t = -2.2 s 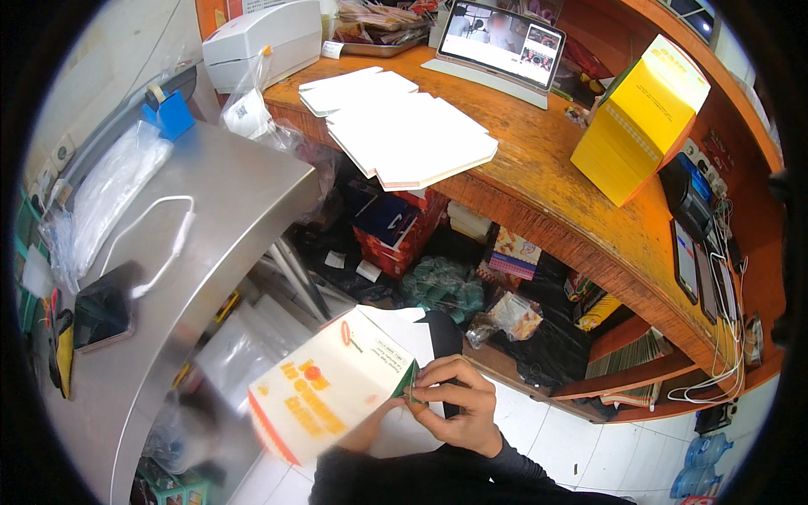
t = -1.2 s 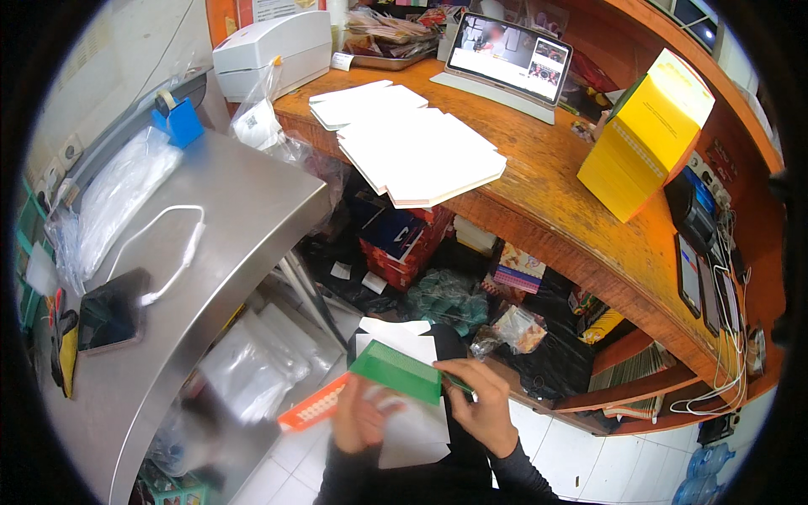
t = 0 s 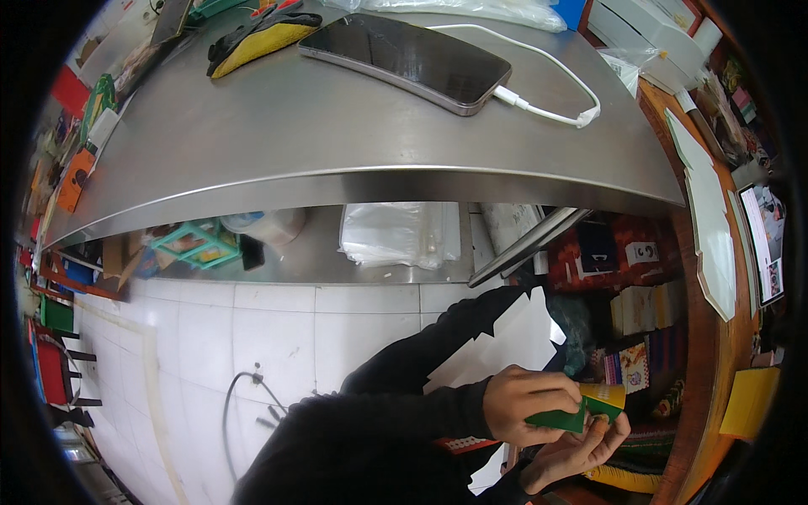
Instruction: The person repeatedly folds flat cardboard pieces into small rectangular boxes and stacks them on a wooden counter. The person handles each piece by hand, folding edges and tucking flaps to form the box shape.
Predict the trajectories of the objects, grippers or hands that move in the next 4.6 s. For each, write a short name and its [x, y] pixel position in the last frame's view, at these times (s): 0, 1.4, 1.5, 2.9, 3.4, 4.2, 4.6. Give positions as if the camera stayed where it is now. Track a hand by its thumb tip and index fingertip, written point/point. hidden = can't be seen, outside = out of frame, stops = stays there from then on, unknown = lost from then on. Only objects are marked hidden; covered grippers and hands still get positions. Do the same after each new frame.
printed yellow cardboard food box: [568, 414] [563, 432] [561, 427] [551, 379] [549, 370] [567, 370] [541, 387]
left hand: [557, 427]/[571, 409] [548, 405]/[540, 402] [546, 395]/[537, 395] [536, 403]/[554, 394] [528, 403]/[535, 377] [546, 416]/[570, 393] [534, 377]/[550, 329]
right hand: [603, 420]/[614, 411] [529, 424]/[558, 409] [530, 426]/[560, 412] [548, 416]/[564, 411] [530, 424]/[548, 422] [567, 416]/[573, 384] [509, 438]/[568, 381]

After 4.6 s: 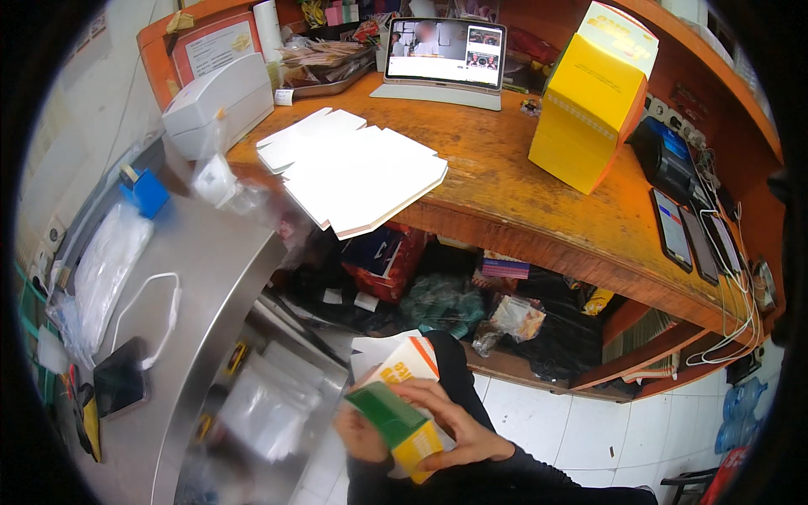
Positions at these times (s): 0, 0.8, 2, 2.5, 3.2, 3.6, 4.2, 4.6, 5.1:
printed yellow cardboard food box: [401, 407] [586, 86] [604, 84] [600, 85] [588, 92] [586, 78] [593, 73] stops
printed yellow cardboard food box: [372, 356] [372, 356] [372, 356] [372, 356] [372, 356] [372, 356] [400, 404] [403, 383] [408, 390]
left hand: [393, 406]/[366, 369] [366, 393]/[293, 368] [379, 390]/[317, 359] [378, 390]/[318, 359] [369, 389]/[347, 365] [369, 392]/[352, 372] [358, 393]/[359, 383] [381, 406]/[381, 397] [394, 405]/[385, 397]
right hand: [424, 457]/[408, 383] [601, 86]/[608, 65] [624, 110]/[623, 74] [616, 99]/[616, 85] [609, 97]/[595, 83] [599, 99]/[607, 66] [401, 356]/[394, 361] [423, 350]/[402, 361] [411, 380]/[411, 367]

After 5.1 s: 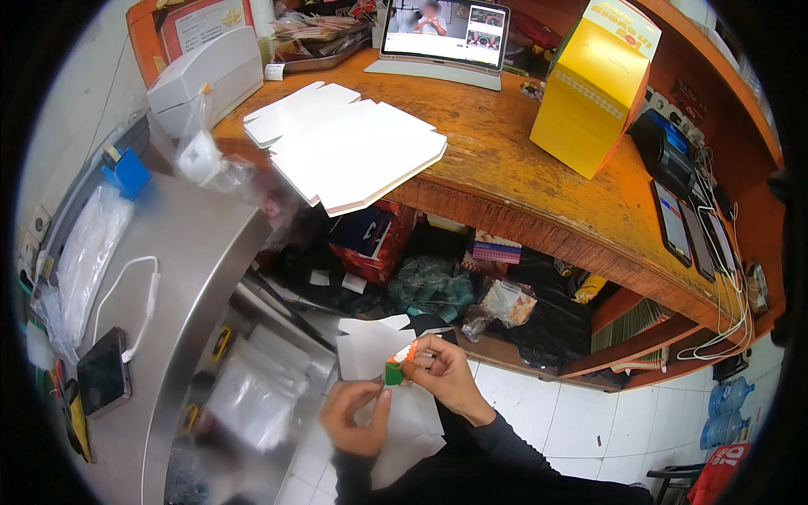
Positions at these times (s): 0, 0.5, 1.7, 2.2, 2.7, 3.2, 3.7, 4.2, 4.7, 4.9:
printed yellow cardboard food box: [401, 379] [401, 371] [405, 368] [403, 361] [402, 346] [408, 346] [406, 364] [408, 355] [409, 361] [411, 363]
left hand: [385, 394]/[377, 386] [377, 396]/[369, 403] [374, 396]/[368, 410] [383, 395]/[374, 405] [410, 409]/[398, 412] [397, 404]/[385, 410] [382, 398]/[373, 406] [386, 395]/[377, 402] [380, 394]/[375, 395] [379, 397]/[373, 391]
right hand: [403, 368]/[404, 354] [387, 383]/[388, 357] [379, 402]/[381, 380] [385, 392]/[385, 373] [407, 377]/[409, 360] [402, 380]/[402, 363] [380, 404]/[383, 388] [388, 400]/[391, 381] [386, 399]/[387, 375] [384, 400]/[383, 379]

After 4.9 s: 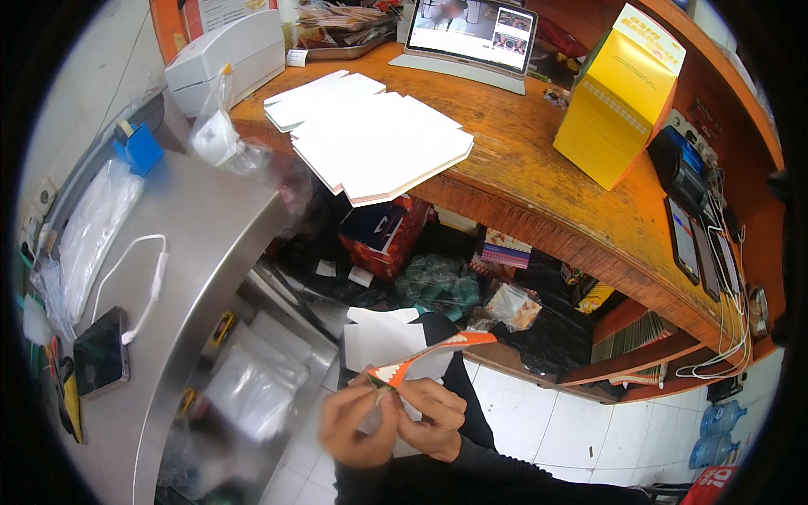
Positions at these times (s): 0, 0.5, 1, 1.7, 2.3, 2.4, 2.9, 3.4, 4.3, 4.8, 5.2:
printed yellow cardboard food box: [419, 361] [419, 354] [393, 367] [384, 405] [375, 409] [371, 401] [354, 392] [376, 374] [413, 370] [419, 330] [464, 327]
left hand: [386, 394]/[382, 387] [398, 393]/[393, 377] [381, 392]/[362, 370] [329, 387]/[331, 402] [383, 416]/[370, 405] [383, 419]/[368, 407] [395, 419]/[376, 400] [384, 417]/[372, 405] [391, 406]/[368, 386] [398, 409]/[400, 387] [403, 394]/[393, 395]
right hand: [390, 397]/[392, 376] [393, 389]/[400, 365] [390, 429]/[374, 385] [424, 399]/[411, 390] [432, 439]/[422, 421] [434, 438]/[425, 424] [401, 420]/[400, 411] [408, 405]/[423, 404] [448, 380]/[438, 357] [402, 419]/[423, 382] [433, 383]/[443, 376]

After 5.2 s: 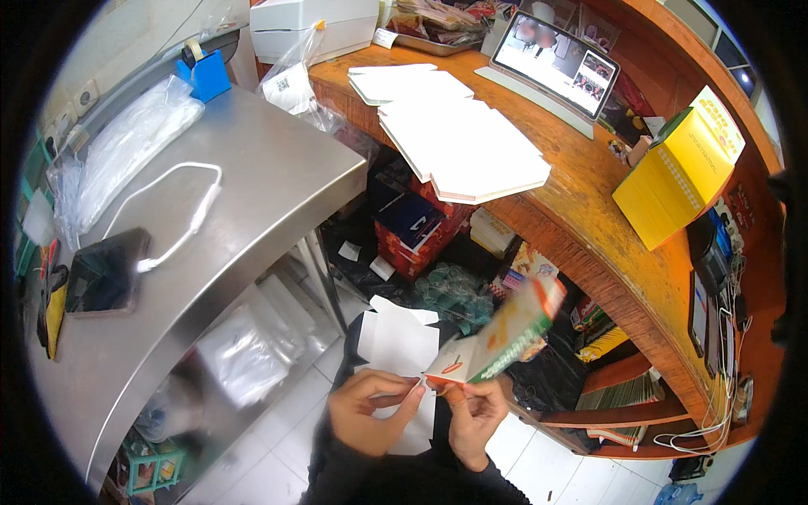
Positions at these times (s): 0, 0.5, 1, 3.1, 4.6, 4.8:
printed yellow cardboard food box: [495, 343] [501, 407] [432, 412] [341, 367] [446, 402] [451, 402]
left hand: [420, 394]/[411, 394] [430, 414]/[432, 399] [392, 394]/[370, 385] [399, 399]/[371, 358] [429, 409]/[422, 399] [422, 408]/[418, 397]
right hand: [448, 390]/[460, 386] [435, 404]/[447, 385] [443, 383]/[480, 359] [416, 424]/[400, 390] [445, 405]/[452, 395] [426, 417]/[436, 397]

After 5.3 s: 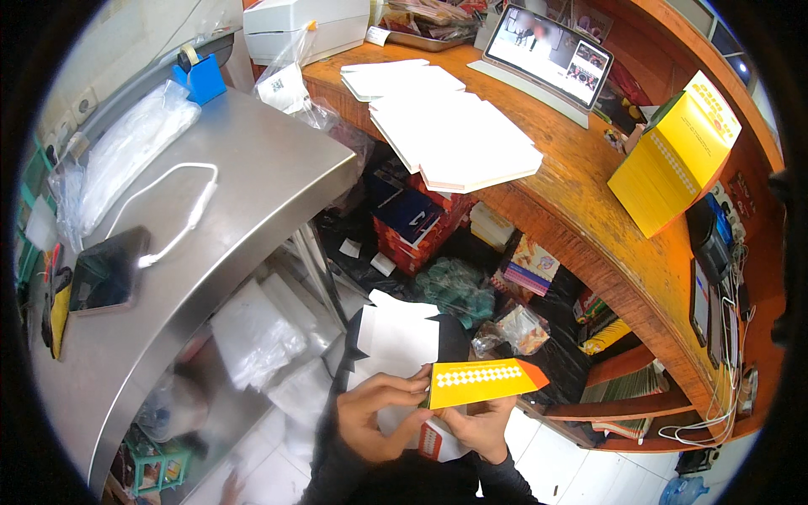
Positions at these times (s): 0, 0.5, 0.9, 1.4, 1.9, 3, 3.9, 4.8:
printed yellow cardboard food box: [470, 394] [447, 395] [434, 394] [429, 397] [402, 375] [423, 355] [638, 252] [684, 142]
left hand: [427, 412]/[422, 397] [396, 385]/[387, 390] [382, 370]/[366, 374] [408, 398]/[405, 390] [432, 407]/[430, 391] [445, 405]/[431, 363] [385, 372]/[333, 321] [371, 354]/[353, 329]
right hand: [430, 405]/[444, 379] [427, 411]/[426, 392] [471, 385]/[483, 371] [456, 387]/[455, 370] [436, 400]/[445, 389] [477, 394]/[453, 356] [603, 328]/[658, 256] [693, 139]/[686, 103]

